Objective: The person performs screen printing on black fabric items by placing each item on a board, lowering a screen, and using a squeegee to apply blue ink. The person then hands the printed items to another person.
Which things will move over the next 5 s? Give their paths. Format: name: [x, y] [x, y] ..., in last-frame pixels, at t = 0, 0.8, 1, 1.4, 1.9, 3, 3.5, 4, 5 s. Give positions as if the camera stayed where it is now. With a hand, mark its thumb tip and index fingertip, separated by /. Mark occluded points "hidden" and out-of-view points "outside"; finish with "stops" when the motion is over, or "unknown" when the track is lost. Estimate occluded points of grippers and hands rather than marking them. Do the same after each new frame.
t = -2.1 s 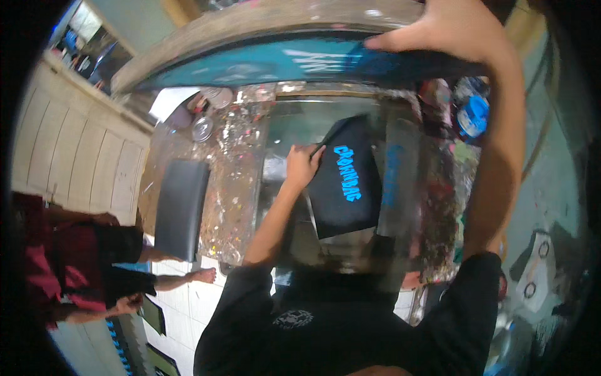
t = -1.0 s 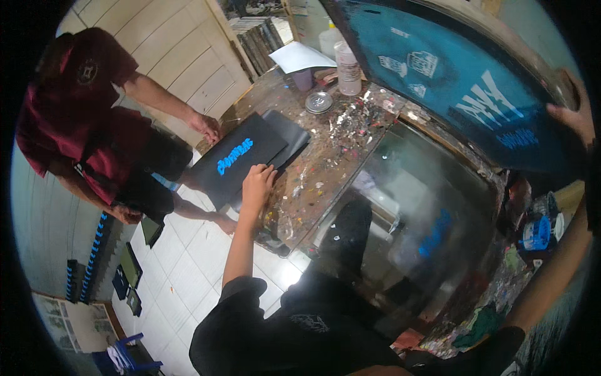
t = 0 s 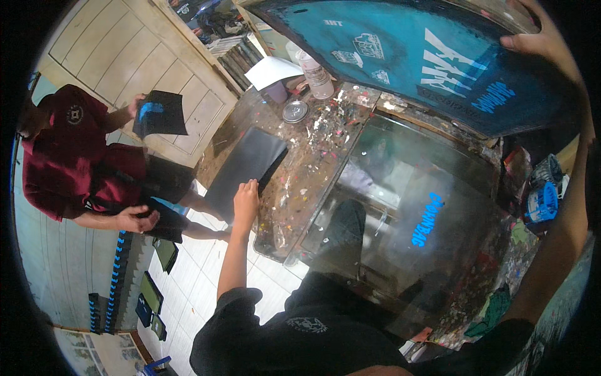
wooden screen printing frame with blue mesh: [413, 56] [427, 54] [433, 56] [432, 49] [435, 48] [447, 52] [440, 58] [443, 54] [383, 198]
clear alignment film with blue logo: [427, 219] [427, 219] [427, 219] [427, 219] [427, 219] [427, 219] [427, 219] [430, 222] [493, 237]
black fabric panel with logo: [246, 174] [362, 213] [395, 213] [415, 215] [418, 217] [417, 218] [417, 218] [421, 217] hidden
left hand: [258, 186]/[254, 180] [327, 201]/[326, 206] [362, 196]/[362, 201] [385, 206]/[388, 187] [385, 214]/[392, 191] [372, 231]/[388, 199] [371, 230]/[388, 199] [405, 227]/[413, 212] [349, 267]/[351, 253]
right hand: [504, 54]/[527, 31] [501, 44]/[518, 29] [502, 42]/[517, 24] [499, 37]/[514, 20] [498, 36]/[515, 22] [505, 41]/[514, 28] [492, 31]/[501, 16] [505, 35]/[515, 20] [400, 274]/[405, 268]

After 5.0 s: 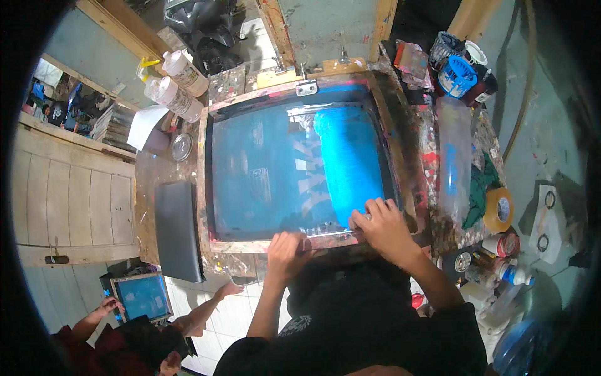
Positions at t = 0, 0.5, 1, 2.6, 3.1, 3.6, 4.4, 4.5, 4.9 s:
wooden screen printing frame with blue mesh: [296, 171] [296, 165] [294, 168] hidden [222, 43] [244, 23] [250, 20] stops
ink-covered squeegee: [370, 216] [345, 109] [362, 193] hidden hidden hidden hidden hidden hidden
clear alignment film with blue logo: [454, 162] [454, 162] [454, 162] [454, 162] [390, 148] [353, 163] stops
black fabric panel with logo: hidden hidden hidden [185, 213] [181, 225] stops
left hand: [313, 249]/[303, 236] [316, 249]/[302, 233] [316, 252]/[303, 236] [163, 226]/[158, 228] [399, 208]/[399, 178] [316, 208]/[306, 167] [312, 214]/[304, 170] stops
right hand: [360, 224]/[360, 216] [331, 118]/[334, 110] [350, 200]/[348, 193] unknown

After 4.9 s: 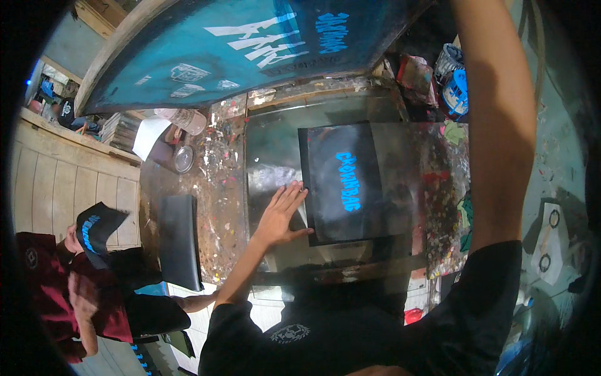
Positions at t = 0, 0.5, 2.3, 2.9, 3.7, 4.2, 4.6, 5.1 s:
wooden screen printing frame with blue mesh: [237, 47] [235, 52] [297, 188] [249, 165] [235, 95] [230, 54] [233, 48] [234, 48]
ink-covered squeegee: hidden hidden [358, 242] [345, 160] hidden hidden hidden hidden
clear alignment film with blue logo: [353, 182] [383, 172] [354, 182] stops
black fabric panel with logo: [342, 184] [337, 180] [337, 180] [337, 180] [186, 221] [180, 235] stops
left hand: [311, 230]/[306, 190] [372, 216]/[375, 196] [307, 270]/[290, 235] [273, 243]/[252, 238] [170, 229]/[156, 232] [320, 235]/[306, 189] unknown
right hand: outside outside [343, 245]/[347, 235] [348, 199]/[333, 141] unknown

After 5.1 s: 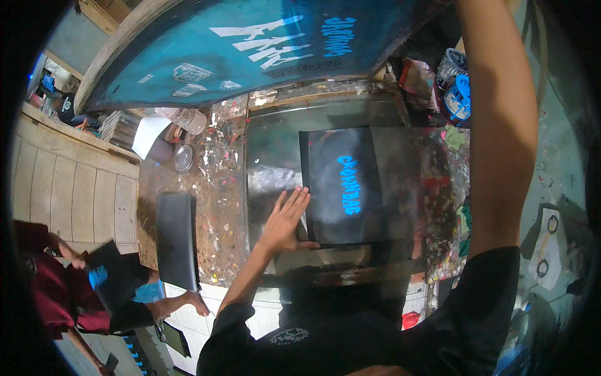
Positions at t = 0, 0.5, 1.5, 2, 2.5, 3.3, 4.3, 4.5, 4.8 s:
wooden screen printing frame with blue mesh: [240, 47] [241, 46] [241, 43] [235, 71] [291, 190] [297, 185] [297, 187] [299, 186] [295, 189]
ink-covered squeegee: hidden hidden hidden hidden [358, 232] [353, 125] [347, 158] [351, 129] [356, 211]
clear alignment film with blue logo: [354, 185] [354, 185] [354, 185] [424, 190] [422, 174] stops
right hand: outside outside outside [328, 50]/outside [342, 245]/[349, 232] [334, 136]/[337, 124] [331, 168]/[337, 162] [333, 140]/[337, 134] [345, 216]/[341, 209]

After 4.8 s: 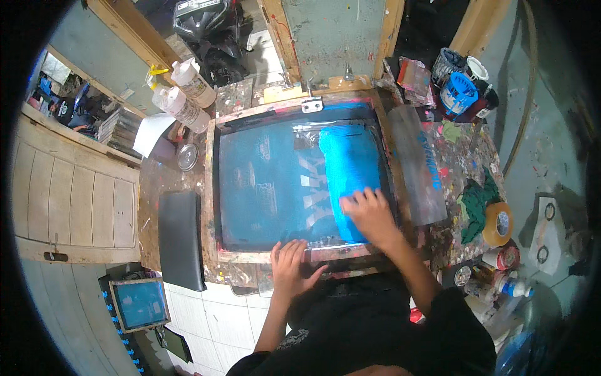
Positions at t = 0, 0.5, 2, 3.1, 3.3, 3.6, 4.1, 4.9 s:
wooden screen printing frame with blue mesh: [300, 183] [301, 181] [249, 66] [256, 48] [257, 46] [253, 49] [239, 48] [239, 46]
ink-covered squeegee: [361, 202] [362, 233] hidden hidden hidden hidden hidden hidden
black fabric panel with logo: hidden hidden [158, 213] [82, 261] stops
black fabric panel with logo: hidden hidden hidden [184, 231] [199, 206] [266, 214] [310, 199] [350, 189]
left hand: [323, 266]/[305, 243] [317, 260]/[301, 239] [157, 246]/[156, 243] [200, 239]/[195, 236] [202, 233]/[195, 227] [225, 215]/[226, 217] [321, 230]/[303, 199] [335, 220]/[327, 184]
right hand: [350, 207]/[346, 201] [353, 251]/[349, 236] outside outside outside outside outside outside

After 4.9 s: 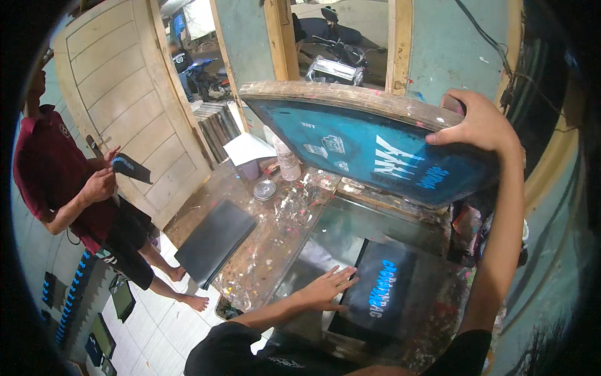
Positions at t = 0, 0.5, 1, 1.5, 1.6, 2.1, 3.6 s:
wooden screen printing frame with blue mesh: [368, 149] [371, 144] [378, 140] [368, 142] [365, 143] [368, 143] [335, 173]
black fabric panel with logo: [374, 291] [376, 289] [384, 296] [386, 292] [385, 292] [386, 289] [378, 292]
right hand: [433, 143]/[450, 115] [439, 141]/[455, 112] [466, 129]/[470, 91] [458, 130]/[460, 104] [456, 131]/[457, 106] [454, 131]/[456, 105] [429, 209]/[452, 170]

